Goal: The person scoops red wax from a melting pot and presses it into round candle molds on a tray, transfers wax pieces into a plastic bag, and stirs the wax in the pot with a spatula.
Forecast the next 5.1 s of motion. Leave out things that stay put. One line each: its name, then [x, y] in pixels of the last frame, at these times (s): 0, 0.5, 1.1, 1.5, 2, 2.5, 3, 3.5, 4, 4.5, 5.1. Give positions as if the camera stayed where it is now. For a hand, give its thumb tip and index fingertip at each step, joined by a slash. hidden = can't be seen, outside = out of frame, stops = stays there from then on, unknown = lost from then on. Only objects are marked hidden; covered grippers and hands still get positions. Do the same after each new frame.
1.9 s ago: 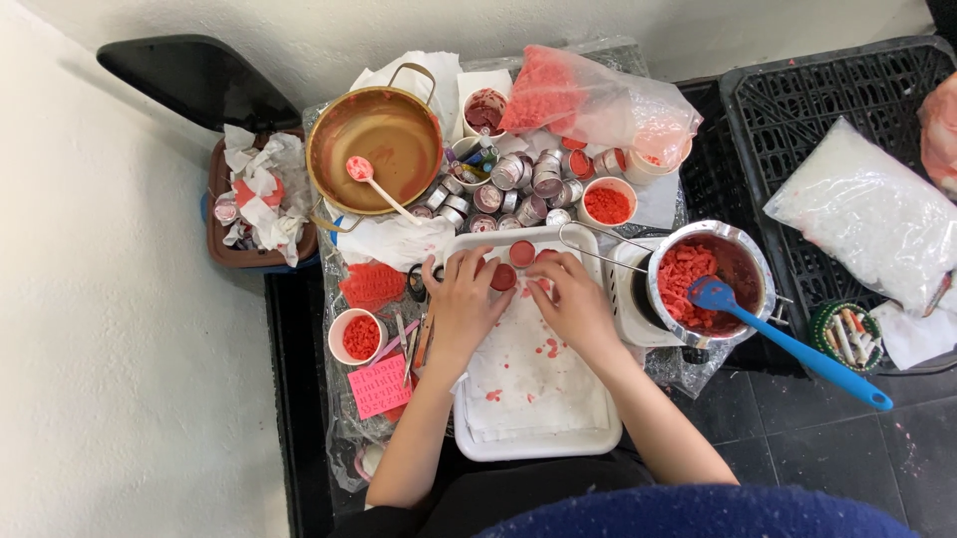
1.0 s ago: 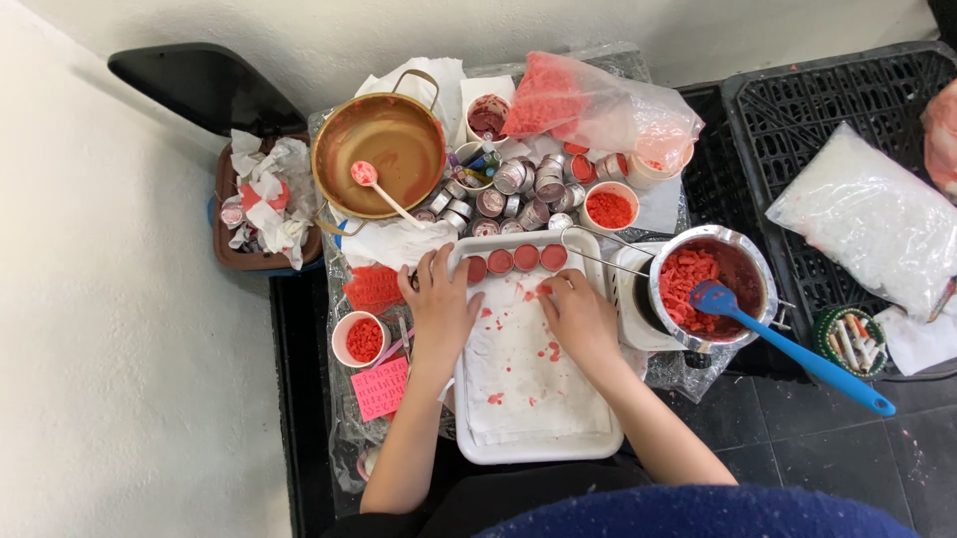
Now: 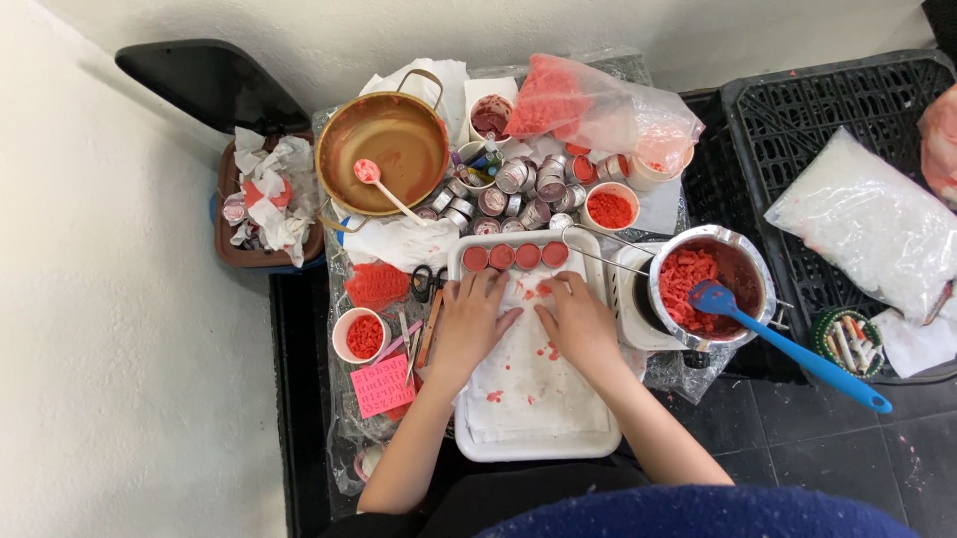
left hand: [519, 314]/[503, 276] [504, 342]/[499, 313] [491, 345]/[486, 330] [487, 322]/[488, 309] [489, 314]/[485, 307] [517, 354]/[517, 334] [511, 347]/[509, 334] [528, 293]/[524, 290] [522, 290]/[517, 286] stops
right hand: [540, 311]/[548, 281] [549, 311]/[543, 288] [529, 298]/[533, 293] [542, 310]/[538, 298] [552, 341]/[549, 323] [542, 358]/[541, 352] [570, 352]/[556, 332] [562, 350]/[552, 327] [546, 328]/[536, 292] stops

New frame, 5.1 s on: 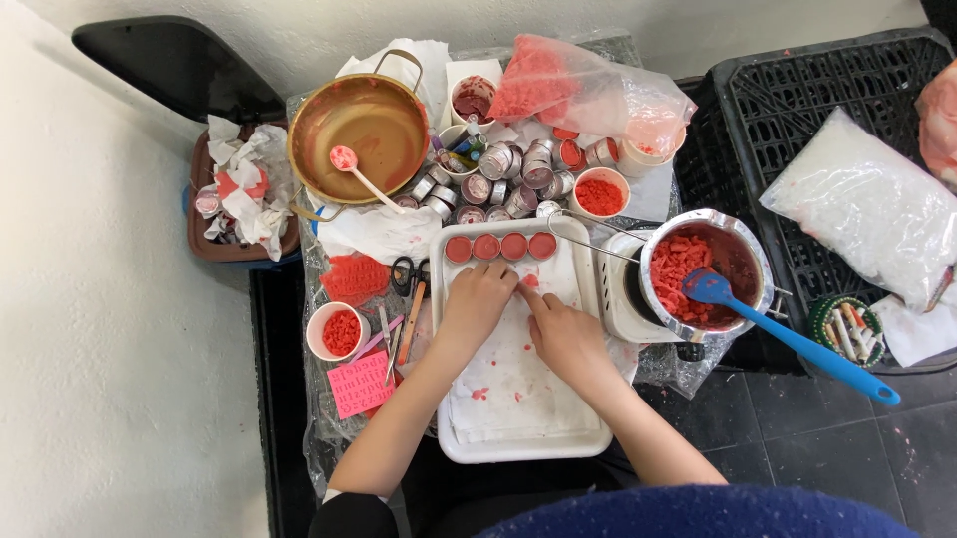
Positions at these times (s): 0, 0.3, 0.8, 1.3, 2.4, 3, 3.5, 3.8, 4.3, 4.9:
brass two-handled pan: [359, 139] [359, 139] [359, 139] [359, 139] [359, 139] [359, 139] [311, 124] [345, 192] [453, 320] [450, 327]
wax-stained white plastic spoon: [362, 178] [362, 178] [362, 178] [362, 178] [362, 178] [362, 178] [330, 170] [372, 254] [469, 368] [471, 373]
left hand: [504, 289]/[505, 280] [510, 288]/[506, 276] [518, 282]/[512, 269] [618, 284]/[621, 244] [562, 285]/[545, 217] [322, 187]/[309, 208] [286, 187]/[298, 194] [314, 274]/[325, 273] [416, 394]/[395, 349] [423, 405]/[397, 361]
right hand: [533, 320]/[523, 285] [533, 321]/[523, 287] [534, 325]/[527, 292] [637, 395]/[649, 387] [867, 360]/[930, 378] [657, 286]/[694, 267] [580, 325]/[595, 305] [545, 336]/[551, 304] [546, 279]/[543, 261] [530, 290]/[538, 281]

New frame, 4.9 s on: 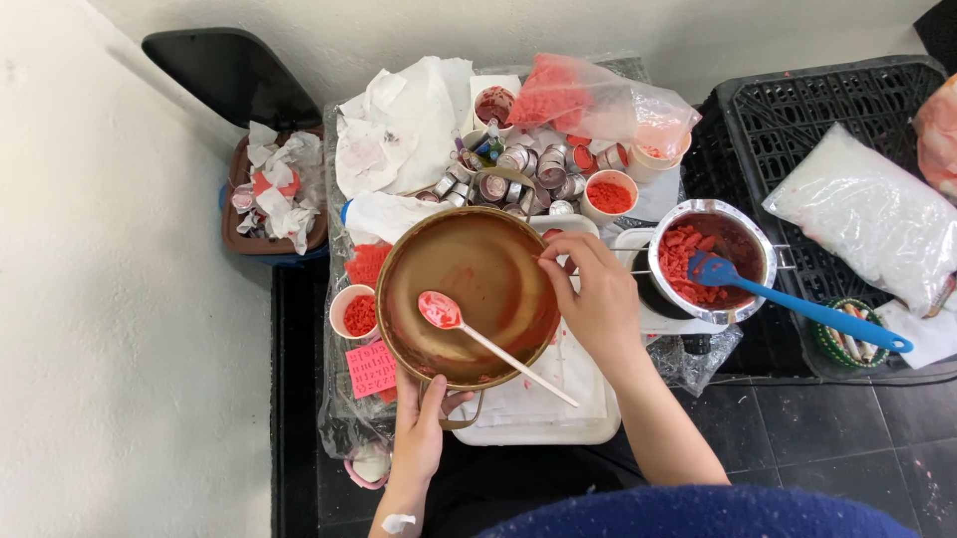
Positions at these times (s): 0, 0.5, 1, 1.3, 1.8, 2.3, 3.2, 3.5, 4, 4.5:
wax-stained white plastic spoon: [486, 344] [474, 341] [492, 344] [487, 340] [493, 346] [504, 355] [495, 352] stops
left hand: [438, 380]/[415, 339] [427, 378]/[402, 340] [444, 384]/[422, 343] [444, 383]/[414, 343] [444, 383]/[413, 343] [442, 382]/[426, 343] [442, 390]/[425, 355] stops
right hand: [543, 262]/[551, 252] [713, 246]/[713, 242] [565, 271]/[569, 251] [556, 266]/[563, 257] [548, 269]/[553, 264] [694, 252]/[689, 242] [550, 289]/[563, 295] [547, 295]/[560, 286] [547, 293]/[560, 303] [547, 293]/[556, 287]

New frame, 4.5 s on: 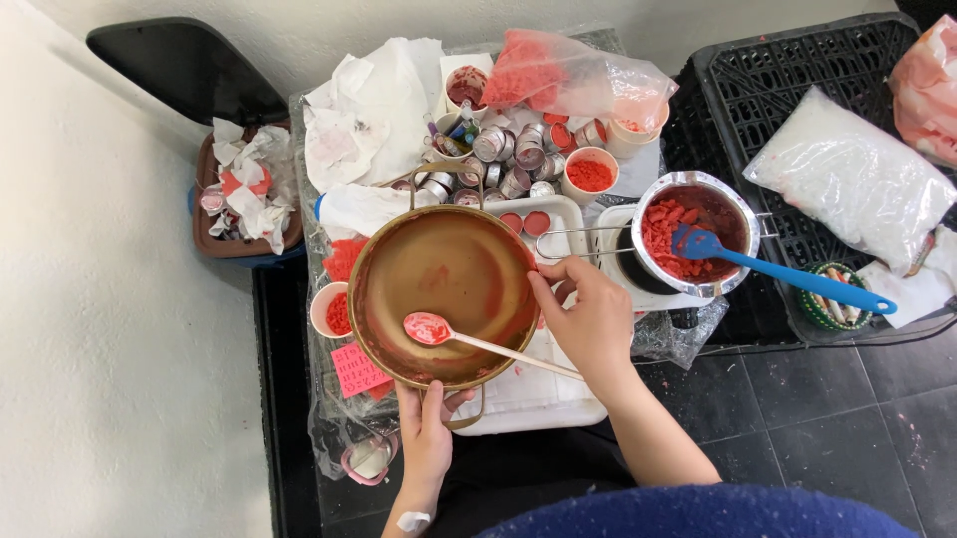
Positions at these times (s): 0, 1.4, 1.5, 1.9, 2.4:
right hand: [533, 278]/[543, 272] [555, 268]/[561, 261] [611, 240]/[623, 241] [624, 263]/[624, 250] [556, 286]/[565, 283]

